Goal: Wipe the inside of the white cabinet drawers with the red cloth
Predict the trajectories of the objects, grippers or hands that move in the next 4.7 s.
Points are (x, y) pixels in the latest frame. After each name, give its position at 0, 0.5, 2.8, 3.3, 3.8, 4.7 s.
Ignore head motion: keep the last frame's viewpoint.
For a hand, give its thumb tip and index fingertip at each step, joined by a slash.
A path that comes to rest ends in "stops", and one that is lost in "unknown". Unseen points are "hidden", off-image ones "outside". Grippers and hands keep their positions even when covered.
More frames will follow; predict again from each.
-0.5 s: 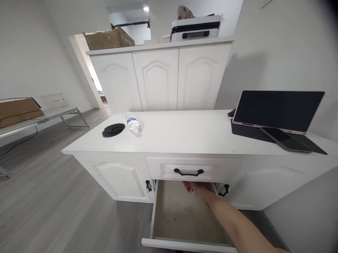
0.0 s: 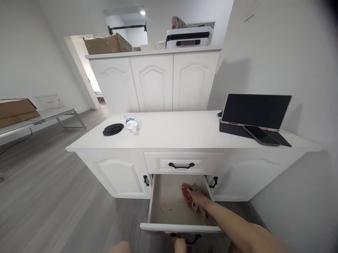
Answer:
red patterned cloth: (190, 197) (189, 200) (158, 198) (164, 207) (177, 204) (201, 198)
white drawer with black handle: hidden hidden (184, 207) (184, 207) (183, 205) (180, 201)
right hand: (186, 203)/(186, 193) (196, 203)/(186, 197) (156, 214)/(150, 208) (155, 217)/(153, 212) unknown

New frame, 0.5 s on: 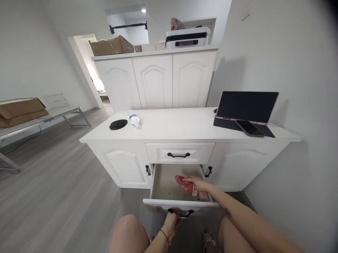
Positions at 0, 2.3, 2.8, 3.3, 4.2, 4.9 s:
red patterned cloth: (186, 185) (158, 184) (164, 193) (175, 190) (197, 185) (195, 183)
right hand: (191, 187)/(183, 183) (157, 197)/(151, 192) (156, 200)/(154, 197) unknown

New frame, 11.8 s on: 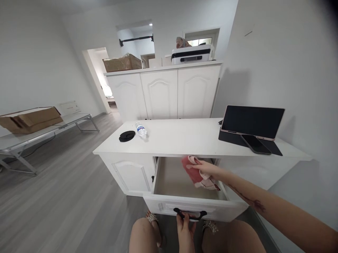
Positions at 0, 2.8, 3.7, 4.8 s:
red patterned cloth: (199, 173) (199, 180) hidden (167, 176)
white drawer with black handle: (191, 209) (191, 211) (187, 211) (191, 188)
left hand: (188, 211)/(183, 212) (189, 215)/(183, 217) (188, 214)/(184, 216) (180, 188)/(179, 186)
right hand: (188, 166)/(187, 165) (201, 189)/(194, 182) unknown

